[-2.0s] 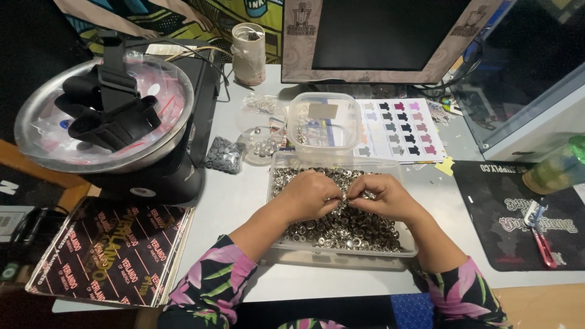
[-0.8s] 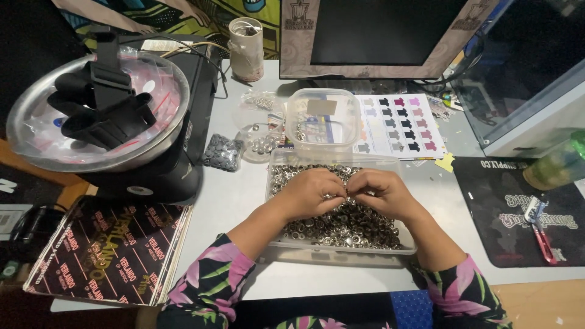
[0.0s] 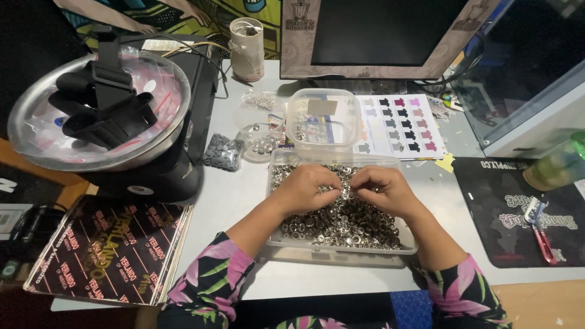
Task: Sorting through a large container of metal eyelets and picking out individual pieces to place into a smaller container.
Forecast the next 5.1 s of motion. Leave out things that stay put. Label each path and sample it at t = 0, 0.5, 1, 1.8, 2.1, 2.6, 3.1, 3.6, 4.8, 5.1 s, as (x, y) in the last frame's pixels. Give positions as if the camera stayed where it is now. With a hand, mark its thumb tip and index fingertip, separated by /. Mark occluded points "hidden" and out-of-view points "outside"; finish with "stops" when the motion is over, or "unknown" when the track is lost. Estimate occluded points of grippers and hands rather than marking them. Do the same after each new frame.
silver metal eyelet: (345, 190) (298, 153) (259, 122) hidden hidden hidden hidden hidden hidden hidden
silver metal eyelet: hidden hidden hidden hidden hidden hidden hidden hidden (343, 185) (320, 164)
left hand: (340, 191)/(342, 192) (322, 168)/(325, 163) (254, 126)/(255, 126) (258, 128)/(258, 131) (271, 129)/(268, 131) (324, 204)/(329, 197) (320, 206)/(325, 197) (318, 204)/(323, 196) (337, 188)/(343, 183) (316, 165)/(324, 158)
right hand: (354, 192)/(350, 186) (355, 183)/(352, 178) (352, 188)/(347, 182) (376, 169)/(371, 161) (364, 188)/(354, 182) (362, 195)/(354, 190) (358, 202)/(353, 200) (359, 204)/(355, 203) (349, 188)/(342, 182) (324, 171)/(320, 167)

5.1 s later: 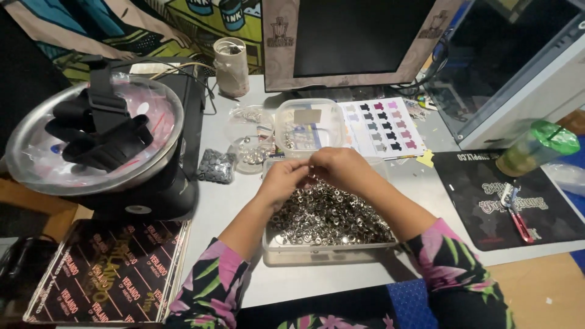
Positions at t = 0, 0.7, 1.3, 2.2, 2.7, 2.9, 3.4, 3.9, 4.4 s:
left hand: (308, 169)/(314, 161) (310, 171)/(315, 170) (309, 173)/(312, 170) (296, 141)/(296, 139) (296, 145)/(302, 138) (315, 180)/(325, 173) (304, 216)/(305, 216) (300, 196)/(307, 195) (289, 201)/(292, 202)
right hand: (315, 174)/(311, 170) (311, 171)/(306, 162) (314, 173)/(308, 167) (343, 177)/(338, 175) (356, 176)/(340, 174) (348, 184)/(332, 190) (354, 203)/(353, 210) (335, 191)/(328, 187) (348, 195)/(345, 201)

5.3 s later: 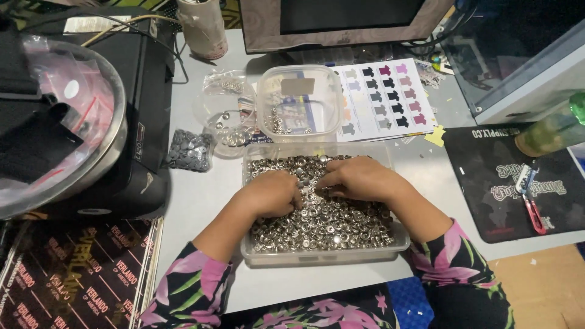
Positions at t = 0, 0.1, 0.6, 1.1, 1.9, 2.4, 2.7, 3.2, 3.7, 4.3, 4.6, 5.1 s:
left hand: (289, 207)/(297, 208) (286, 208)/(293, 211) (305, 197)/(312, 193) (316, 201)/(321, 199) (316, 127)/(317, 122) (327, 201)/(332, 200) (323, 198)/(329, 193) (321, 197)/(323, 193) (328, 200)/(325, 193) (308, 119)/(308, 114) (326, 151)/(325, 151) (323, 196)/(332, 194)
right hand: (335, 196)/(323, 191) (335, 197)/(323, 196) (342, 192)/(343, 187) (340, 192)/(343, 187) (345, 191)/(338, 193) (348, 188)/(344, 184) (350, 187)/(346, 182) (350, 186)/(343, 190) (348, 187)/(342, 189) (348, 187)/(343, 188) (348, 186)/(343, 188) (346, 186)/(345, 184)

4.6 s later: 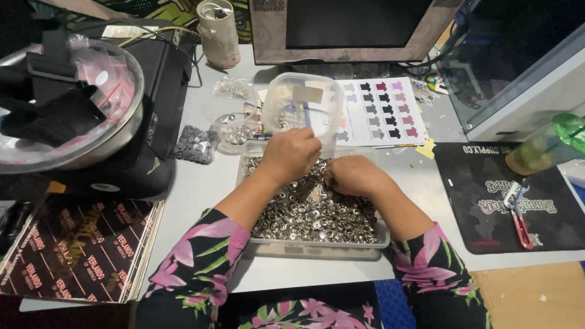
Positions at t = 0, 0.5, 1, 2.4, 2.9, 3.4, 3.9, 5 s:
left hand: (316, 149)/(315, 149) (314, 194)/(322, 194) (322, 197)/(320, 196) (295, 116)/(301, 112) (299, 172)/(301, 167) (287, 190)/(288, 188) (292, 193)/(293, 190) (295, 135)/(298, 134)

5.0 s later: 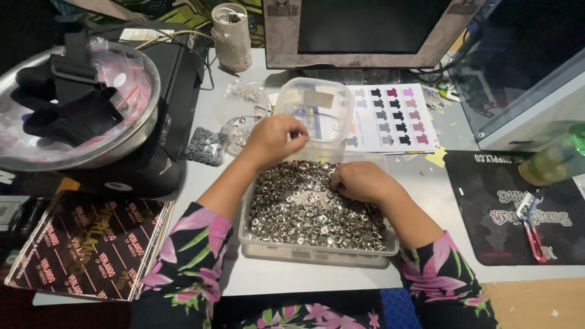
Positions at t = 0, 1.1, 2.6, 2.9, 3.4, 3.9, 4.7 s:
left hand: (304, 139)/(308, 138) (299, 224)/(305, 214) (287, 210)/(293, 215) (288, 207)/(290, 215) (287, 214)/(287, 214) (301, 195)/(305, 193) (303, 132)/(307, 126)
right hand: (342, 191)/(338, 192) (337, 205)/(334, 199) (329, 222)/(313, 222) (334, 200)/(326, 199) (333, 213)/(325, 214) (333, 207)/(332, 206) (334, 204)/(334, 207)

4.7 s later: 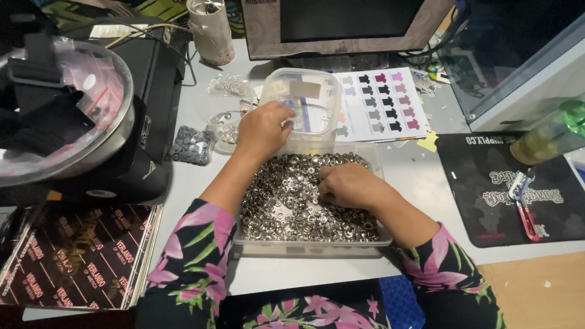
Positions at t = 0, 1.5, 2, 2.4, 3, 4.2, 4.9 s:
left hand: (290, 126)/(294, 118) (305, 211)/(309, 209) (302, 144)/(306, 146) (291, 112)/(295, 113) (316, 211)/(315, 208) (306, 206)/(306, 203) (302, 134)/(309, 131)
right hand: (326, 198)/(326, 201) (328, 199)/(326, 202) (330, 201)/(327, 199) (329, 200)/(326, 198) (331, 198)/(326, 194) (332, 211)/(331, 211) (326, 191)/(322, 190)

